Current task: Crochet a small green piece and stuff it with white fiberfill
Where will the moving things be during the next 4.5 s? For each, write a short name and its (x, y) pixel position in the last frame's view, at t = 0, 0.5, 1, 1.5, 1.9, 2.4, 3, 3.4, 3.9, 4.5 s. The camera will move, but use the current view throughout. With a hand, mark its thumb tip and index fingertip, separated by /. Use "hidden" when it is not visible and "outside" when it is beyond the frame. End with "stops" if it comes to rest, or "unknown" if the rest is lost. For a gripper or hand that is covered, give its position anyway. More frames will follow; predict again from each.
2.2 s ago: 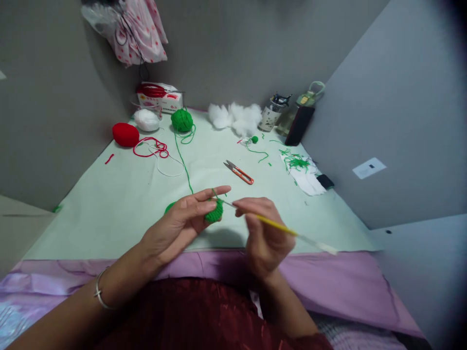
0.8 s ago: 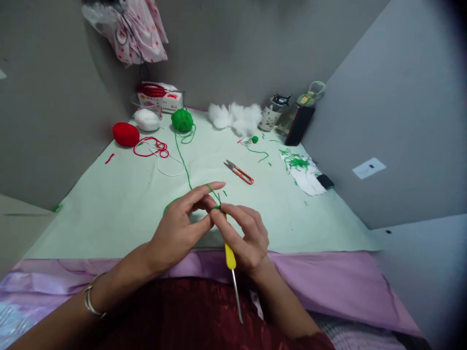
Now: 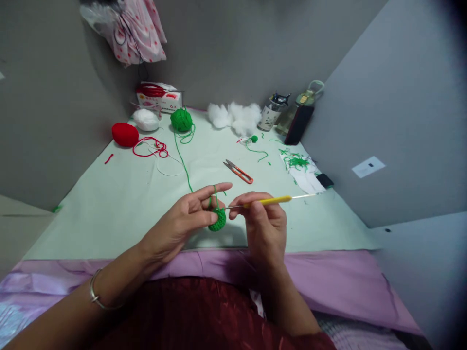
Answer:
yellow-handled crochet hook: (271, 201) (273, 208) (271, 196) (282, 211) (236, 260) (279, 212) (264, 216) (273, 201) (243, 198) (236, 144)
small green crochet piece: (217, 220) (229, 219) (223, 219) (221, 216) (221, 209) (217, 214) (222, 217) (214, 211) (204, 217) (203, 143)
left hand: (224, 214)/(233, 185) (229, 213)/(235, 191) (225, 213)/(231, 191) (223, 212)/(228, 194) (225, 209)/(224, 183) (220, 204)/(224, 182) (225, 206)/(228, 186) (221, 202)/(228, 186) (218, 192)/(227, 185) (218, 118)/(227, 116)
right hand: (251, 201)/(239, 202) (246, 205)/(236, 202) (256, 197)/(244, 203) (252, 211)/(239, 210) (225, 222)/(214, 216) (249, 206)/(236, 205) (231, 208)/(222, 201) (250, 198)/(239, 198) (220, 199)/(212, 196) (207, 149)/(205, 133)

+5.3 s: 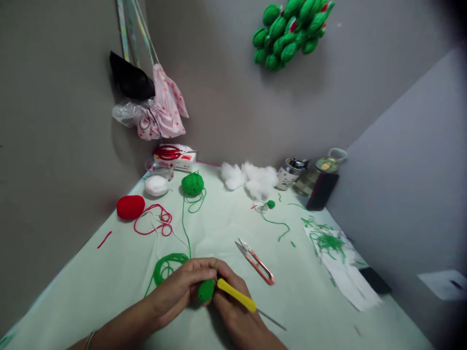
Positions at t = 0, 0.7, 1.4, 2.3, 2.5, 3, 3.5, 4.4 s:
yellow-handled crochet hook: (238, 296) (236, 295) (247, 291) hidden hidden outside outside hidden
small green crochet piece: (207, 290) (206, 294) (210, 324) outside outside outside outside outside
left hand: (223, 271)/(228, 278) (221, 273)/(225, 278) (223, 305)/(232, 300) unknown
right hand: (208, 284)/(197, 277) (208, 286)/(197, 274) (215, 299)/(207, 300) unknown

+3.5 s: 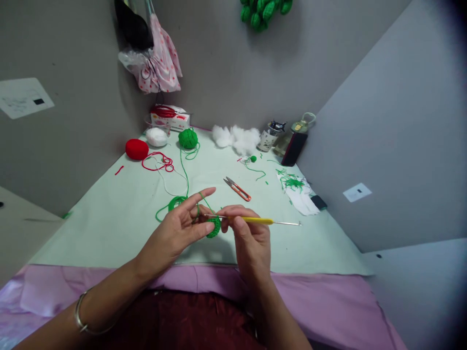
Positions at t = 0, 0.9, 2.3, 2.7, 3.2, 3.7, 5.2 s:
yellow-handled crochet hook: (255, 221) (265, 227) (255, 220) (258, 211) (265, 220) (257, 214) (230, 202)
small green crochet piece: (215, 227) (209, 221) (220, 230) (214, 230) (211, 228) (215, 230) (191, 221)
left hand: (218, 222)/(216, 189) (214, 220)/(215, 192) (221, 221)/(227, 201) (217, 226)/(224, 203) (214, 225)/(221, 203) (219, 225)/(224, 204) (203, 199)/(206, 199)
right hand: (235, 216)/(225, 214) (241, 221)/(228, 220) (233, 214)/(225, 214) (245, 209)/(232, 214) (243, 218)/(229, 221) (241, 214)/(229, 216) unknown

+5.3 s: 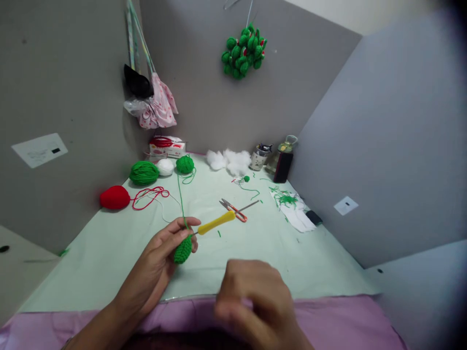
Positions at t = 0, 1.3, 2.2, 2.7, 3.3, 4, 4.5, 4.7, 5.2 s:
yellow-handled crochet hook: (217, 222) (244, 250) (252, 238) (256, 268) (252, 279) (258, 252) (248, 241) (246, 239) (253, 235)
small green crochet piece: (182, 250) (212, 261) (208, 256) (206, 251) (211, 260) (206, 251) (213, 260) stops
left hand: (195, 227)/(198, 223) (215, 257)/(212, 221) (212, 251)/(213, 225) (210, 250)/(213, 228) (215, 248)/(217, 224) (213, 242)/(218, 229) (215, 256)/(222, 231) (219, 262)/(224, 229) (217, 258)/(223, 227)

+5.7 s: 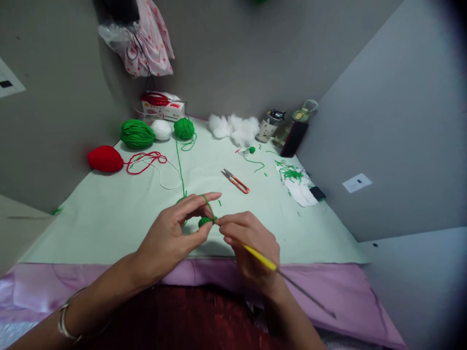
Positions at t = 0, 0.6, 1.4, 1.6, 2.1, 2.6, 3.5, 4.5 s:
yellow-handled crochet hook: (263, 260) (276, 236) (261, 219) (262, 215) (264, 210) (273, 254) (262, 222) (276, 226)
small green crochet piece: (206, 222) (211, 221) (213, 226) (213, 226) (211, 227) (208, 218) (215, 224) (212, 222)
left hand: (215, 221)/(223, 202) (218, 222)/(221, 198) (218, 222)/(216, 188) (217, 220)/(218, 188) (216, 219)/(218, 189) (214, 216)/(213, 184) (218, 218)/(214, 185) (215, 214)/(217, 188)
right hand: (227, 235)/(213, 234) (241, 223)/(230, 221) (237, 215)/(226, 218) (241, 213)/(230, 216) (245, 210)/(234, 218) (232, 234)/(218, 233) (237, 216)/(228, 216) (246, 221)/(232, 222)

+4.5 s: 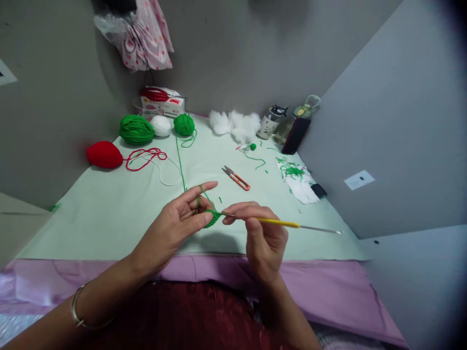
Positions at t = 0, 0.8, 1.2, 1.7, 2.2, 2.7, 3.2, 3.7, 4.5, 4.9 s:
yellow-handled crochet hook: (277, 222) (276, 238) (251, 279) (256, 257) (273, 221) (261, 215) (266, 208) (262, 200) (266, 240) (263, 225)
left hand: (215, 210)/(217, 183) (215, 213)/(214, 181) (216, 210)/(212, 180) (218, 209)/(212, 176) (214, 209)/(215, 180) (222, 214)/(222, 183) (215, 204)/(222, 185) (216, 219)/(225, 190) (214, 208)/(221, 188) (219, 212)/(220, 185)
right hand: (247, 217)/(233, 218) (239, 228)/(225, 227) (224, 237)/(212, 230) (222, 225)/(209, 218) (243, 213)/(232, 212) (229, 207)/(219, 206) (242, 203)/(232, 205) (244, 200)/(233, 206) (234, 219)/(221, 215) (223, 214)/(213, 207)

